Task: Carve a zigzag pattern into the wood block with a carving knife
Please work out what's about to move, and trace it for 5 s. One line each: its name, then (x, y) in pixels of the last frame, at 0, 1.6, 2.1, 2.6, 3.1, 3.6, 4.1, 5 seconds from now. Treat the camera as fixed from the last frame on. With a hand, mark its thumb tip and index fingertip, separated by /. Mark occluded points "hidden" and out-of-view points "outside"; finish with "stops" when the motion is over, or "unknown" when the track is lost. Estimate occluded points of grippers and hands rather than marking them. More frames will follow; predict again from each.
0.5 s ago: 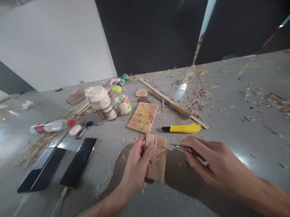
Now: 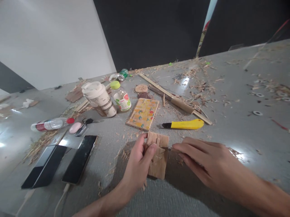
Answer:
carved wood block: (157, 156) (158, 167) (161, 170) (160, 172) (161, 174) (160, 173) (160, 170) (160, 170)
wooden-handled carving knife: (186, 154) hidden hidden (183, 168) (183, 168) (182, 167) (184, 165) (185, 165)
left hand: (157, 143)/(157, 143) (158, 156)/(156, 143) (159, 158)/(157, 143) (157, 160)/(159, 145) (157, 162)/(161, 147) (156, 160)/(160, 146) (159, 158)/(155, 141) (160, 157)/(154, 140)

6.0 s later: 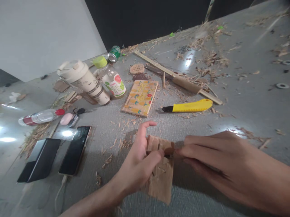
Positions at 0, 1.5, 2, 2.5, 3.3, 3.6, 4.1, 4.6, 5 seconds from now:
carved wood block: (160, 168) (154, 148) (155, 149) (157, 151) (157, 151) (157, 151) (159, 153) (159, 153) (159, 150)
wooden-handled carving knife: hidden (191, 149) hidden hidden (197, 153) (195, 155) (195, 159) stops
left hand: (165, 152)/(155, 127) (167, 149)/(161, 137) (167, 153)/(160, 137) (170, 159)/(165, 140) (170, 156)/(166, 139) (172, 158)/(166, 140) (170, 161)/(168, 145) (170, 153)/(165, 143) (165, 151)/(156, 154)

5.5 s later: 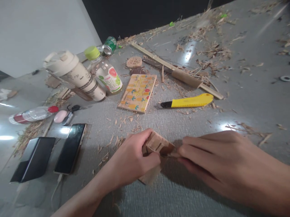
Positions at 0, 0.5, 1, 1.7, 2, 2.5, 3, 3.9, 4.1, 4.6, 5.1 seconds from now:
carved wood block: (154, 156) (151, 155) (154, 155) (155, 157) (155, 155) (155, 156) (154, 156) (158, 166) (157, 168) (159, 170) (159, 175)
wooden-handled carving knife: (189, 158) (186, 153) (182, 150) (183, 154) (183, 151) (185, 149) (187, 149) (175, 154) (176, 159) (178, 158) (178, 175)
left hand: (157, 153)/(152, 152) (154, 151)/(149, 147) (154, 148)/(150, 144) (158, 148)/(153, 147) (156, 148)/(151, 145) (159, 149)/(152, 147) (159, 146)/(151, 145) (165, 158)/(164, 149) (168, 164)/(166, 137) (177, 168)/(170, 137) (176, 191)/(177, 141)
right hand: (184, 159)/(188, 167) (185, 154)/(180, 156) (186, 152)/(177, 151) (188, 155)/(176, 158) (183, 150)/(176, 154) (185, 147)/(178, 152) (187, 146)/(180, 149) (175, 151)/(178, 159) (174, 157)/(178, 162) (179, 156)/(180, 164) (185, 168)/(186, 181)

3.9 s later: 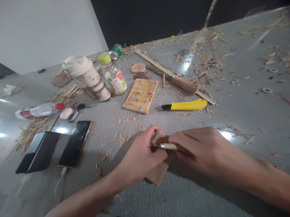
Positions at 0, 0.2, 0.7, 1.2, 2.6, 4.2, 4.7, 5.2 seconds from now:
carved wood block: (159, 158) (158, 160) (159, 161) (160, 166) (176, 170) (180, 155) (180, 155) (178, 157)
wooden-handled carving knife: (173, 147) (174, 151) (176, 151) (175, 165) (200, 135) (197, 129) (197, 130) (192, 131)
left hand: (165, 151)/(164, 144) (167, 156)/(166, 134) (175, 160)/(169, 134) (174, 179)/(175, 137) (169, 153)/(170, 130) (176, 144)/(172, 127) (175, 143)/(177, 137) (172, 139)/(175, 143)
right hand: (173, 145)/(176, 152) (173, 149)/(176, 154) (177, 149)/(177, 156) (182, 158)/(183, 170) (189, 136)/(183, 139) (180, 137)/(180, 142) (181, 138)/(181, 144) unknown

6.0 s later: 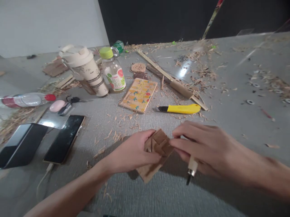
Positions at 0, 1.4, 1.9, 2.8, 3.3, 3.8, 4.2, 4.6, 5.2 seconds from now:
carved wood block: (155, 155) (162, 153) (162, 154) (165, 155) (165, 155) (164, 154) (165, 155) (159, 151) (159, 148)
wooden-handled carving knife: (193, 166) (179, 168) (172, 173) (174, 167) (174, 167) (172, 167) (174, 165) (188, 162) (178, 148)
left hand: (160, 159)/(162, 149) (157, 154)/(160, 152) (155, 153)/(162, 149) (161, 154)/(162, 146) (161, 154)/(162, 147) (166, 155)/(162, 147) (162, 155)/(162, 146) (156, 162)/(159, 140) (156, 157)/(160, 142)
right hand: (181, 145)/(177, 153) (171, 153)/(170, 159) (178, 153)/(166, 158) (176, 150)/(167, 157) (174, 150)/(168, 158) (173, 151)/(166, 157) (172, 151)/(168, 158) (174, 152)/(170, 148) (172, 148)/(164, 142)

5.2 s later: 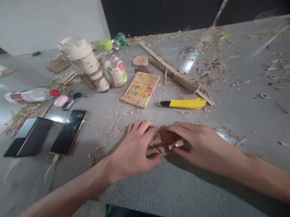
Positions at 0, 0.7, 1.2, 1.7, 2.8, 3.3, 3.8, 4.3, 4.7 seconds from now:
carved wood block: (159, 143) (160, 142) (153, 135) (165, 148) (164, 149) (156, 140) (158, 141) (158, 143) (160, 143)
wooden-handled carving knife: (179, 143) (178, 141) (204, 123) (205, 131) (201, 134) (184, 130) (185, 137) (185, 141) (185, 139)
left hand: (156, 152)/(161, 137) (159, 148)/(159, 138) (165, 127)/(159, 123) (175, 133)/(169, 131) (184, 155)/(169, 133) (165, 138)/(161, 129) (166, 143)/(163, 132) (166, 143)/(162, 134) (170, 143)/(163, 133)
right hand: (173, 143)/(165, 137) (174, 142)/(166, 135) (174, 129)/(170, 120) (173, 141)/(164, 137) (171, 143)/(167, 140) (189, 132)/(180, 131) (190, 139)/(175, 138) (193, 144)/(178, 145) (191, 139)/(178, 138)

